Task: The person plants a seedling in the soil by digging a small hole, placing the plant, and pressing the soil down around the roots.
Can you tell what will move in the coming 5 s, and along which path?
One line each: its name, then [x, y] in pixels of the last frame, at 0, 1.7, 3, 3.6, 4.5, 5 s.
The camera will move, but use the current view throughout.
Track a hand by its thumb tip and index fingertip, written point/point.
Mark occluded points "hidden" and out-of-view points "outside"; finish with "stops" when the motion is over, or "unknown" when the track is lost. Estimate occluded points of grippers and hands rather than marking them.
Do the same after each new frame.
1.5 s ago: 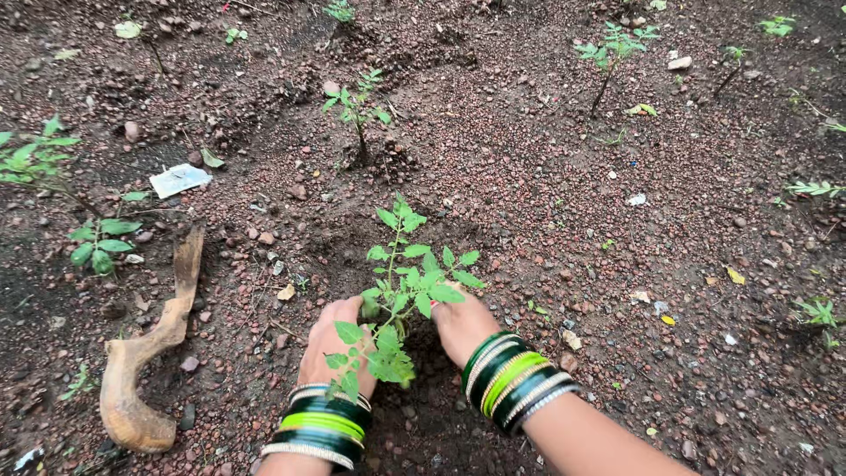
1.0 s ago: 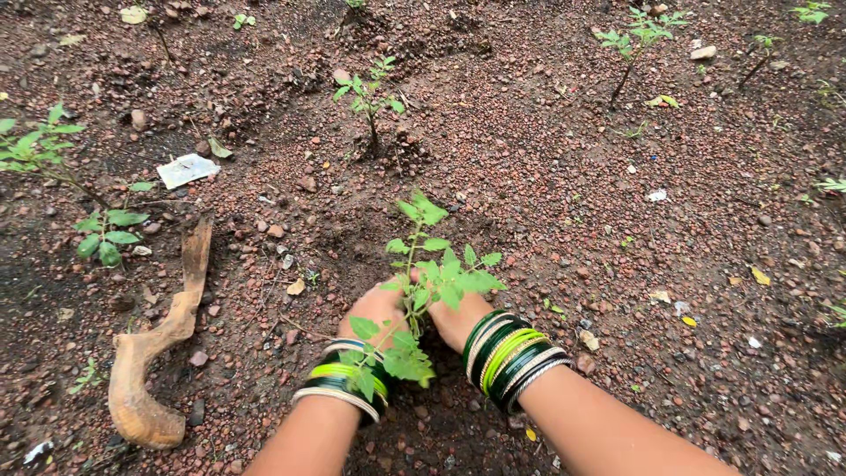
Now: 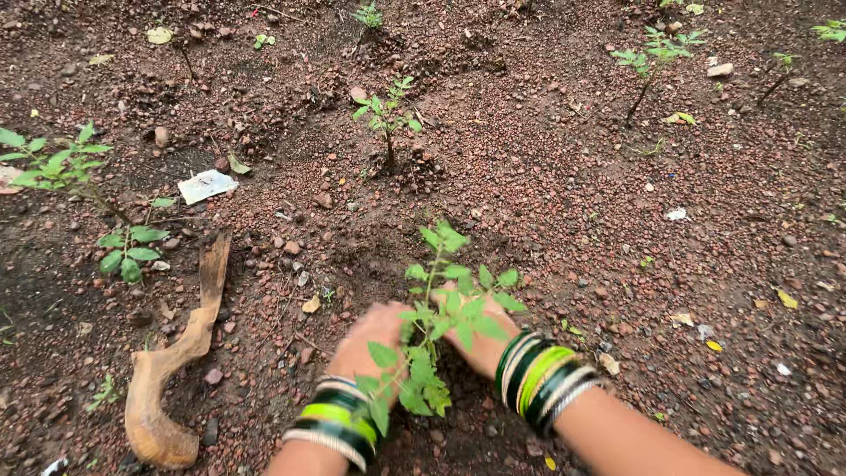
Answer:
left hand: [385, 338]/[390, 329] [405, 318]/[414, 288] [427, 383]/[405, 347] [429, 389]/[379, 335] [477, 439]/[487, 403] [398, 458]/[396, 448]
right hand: [457, 325]/[441, 300] [458, 277]/[424, 275] [450, 350]/[456, 303] [547, 314]/[544, 288] [521, 317]/[546, 271] [480, 358]/[483, 300]

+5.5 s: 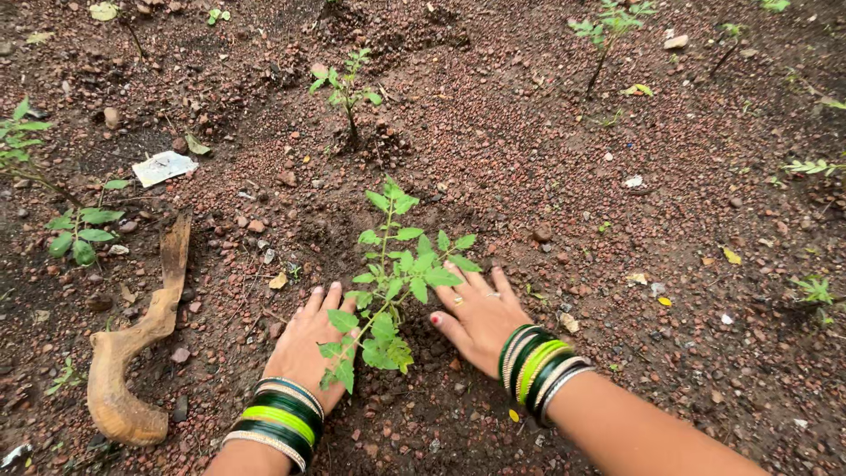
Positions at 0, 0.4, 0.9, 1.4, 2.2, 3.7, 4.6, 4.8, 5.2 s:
left hand: [340, 362]/[353, 307] [355, 344]/[343, 288] [343, 376]/[322, 303] [340, 373]/[320, 302] [334, 362]/[314, 302] [434, 434]/[426, 362] [376, 297]/[381, 305] [395, 333]/[394, 297] [408, 366]/[384, 326]
right hand: [437, 316]/[441, 286] [453, 301]/[461, 263] [429, 305]/[442, 272] [435, 320]/[448, 270] [462, 320]/[470, 263] [442, 317]/[438, 288] [432, 293]/[409, 292] [430, 314]/[410, 301] [426, 312]/[418, 290]

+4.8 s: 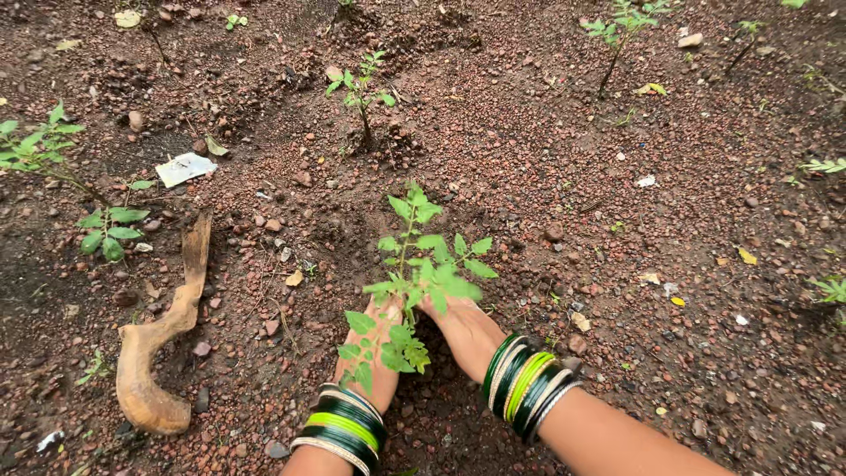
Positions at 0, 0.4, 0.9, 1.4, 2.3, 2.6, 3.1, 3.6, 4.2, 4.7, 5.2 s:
left hand: [404, 324]/[403, 289] [416, 355]/[393, 317] [426, 364]/[398, 334] [442, 404]/[421, 343] [401, 342]/[400, 304] [419, 332]/[413, 296] [417, 356]/[394, 299] [423, 375]/[400, 320] [409, 349]/[396, 304] [410, 356]/[394, 301] [421, 363]/[397, 350]
right hand: [438, 305]/[419, 294] [434, 303]/[427, 282] [428, 329]/[431, 285] [428, 340]/[440, 285] [435, 290]/[421, 282] [428, 297]/[419, 282] [424, 322]/[434, 289] [423, 342]/[433, 283] [409, 335]/[412, 280] [413, 347]/[420, 289] [418, 349]/[439, 285]

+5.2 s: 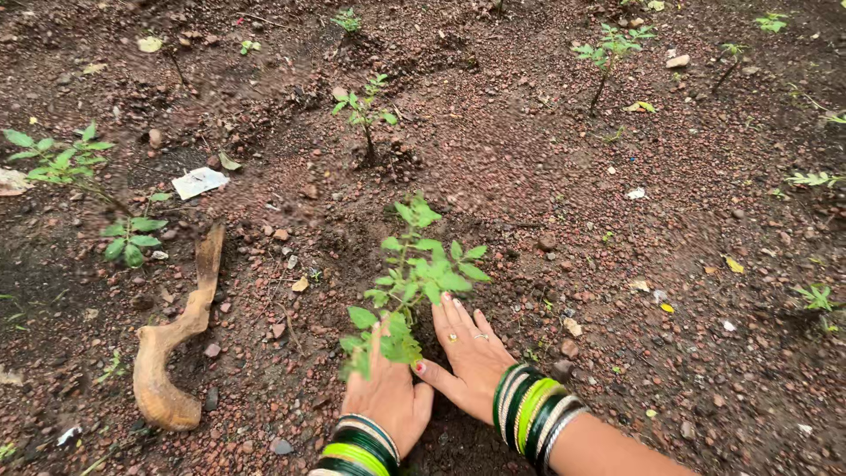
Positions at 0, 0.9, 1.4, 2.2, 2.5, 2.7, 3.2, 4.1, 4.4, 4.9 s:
wooden-handled hand hoe: [192, 320] [192, 320] [192, 320] [192, 320] [192, 320] [192, 320] [192, 320] [190, 327] [179, 303] [286, 124]
left hand: [422, 379]/[398, 366] [436, 386]/[418, 332] [412, 367]/[388, 307] [325, 298]/[334, 254] [507, 174]/[523, 182] [621, 207]/[649, 219] [631, 237]/[629, 231] [223, 369]/[193, 383] [206, 325]/[182, 352] [296, 152]/[296, 137]
right hand: [419, 365]/[439, 302] [418, 376]/[432, 309] [413, 355]/[427, 290] [460, 277]/[447, 254] outside outside outside [462, 77]/[465, 85] [464, 82]/[465, 96] outside/[544, 49]

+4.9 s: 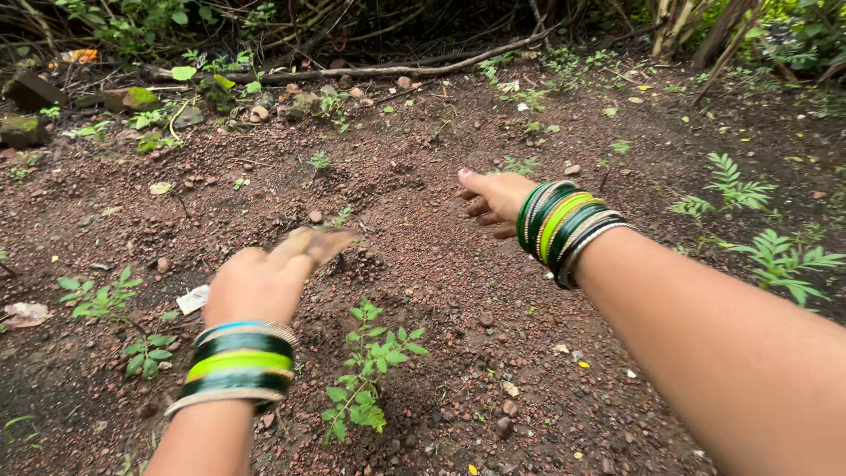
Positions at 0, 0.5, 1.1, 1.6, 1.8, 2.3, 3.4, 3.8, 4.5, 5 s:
wooden-handled hand hoe: [299, 251] [528, 264] [651, 268] hidden hidden hidden [719, 261] hidden hidden hidden
left hand: [304, 268]/[303, 259] [532, 279]/[499, 275] [654, 287]/[629, 279] [665, 274]/[644, 271] [672, 276]/[651, 270] [682, 276]/[657, 272] [716, 271]/[693, 271] [708, 277]/[690, 271] [709, 277]/[692, 275] [717, 283]/[703, 280]
right hand: [462, 171]/[465, 194] [572, 194]/[571, 214] [616, 241]/[610, 260] [621, 253]/[612, 279] [619, 252]/[604, 275] [630, 244]/[610, 265] [657, 265]/[648, 274] [655, 272]/[640, 279] [664, 275]/[647, 288] [665, 283]/[650, 296]

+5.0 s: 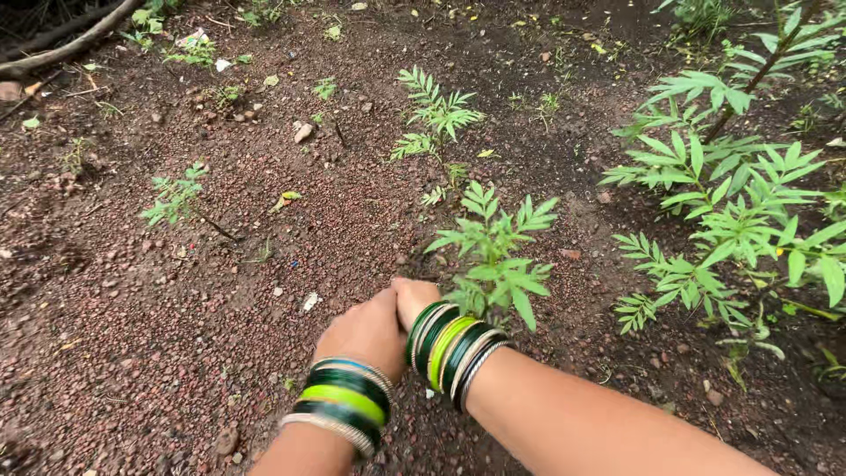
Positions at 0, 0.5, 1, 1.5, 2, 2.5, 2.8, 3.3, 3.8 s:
wooden-handled hand hoe: hidden hidden hidden hidden [411, 262] [392, 278] [383, 310] [385, 345] [395, 351]
left hand: [401, 314]/[395, 303] [406, 286]/[399, 285] [416, 275]/[414, 275] [416, 281]/[408, 277] [412, 282]/[400, 273] [398, 300]/[387, 288] [386, 321]/[371, 318] [382, 361]/[389, 344] [405, 370]/[395, 357]
right hand: [396, 275]/[394, 290] [397, 257]/[394, 265] [413, 236]/[404, 249] [416, 243]/[409, 261] [404, 240]/[385, 262] [404, 243]/[396, 274] [407, 220]/[411, 246] [406, 203]/[415, 226] [404, 196]/[410, 220]

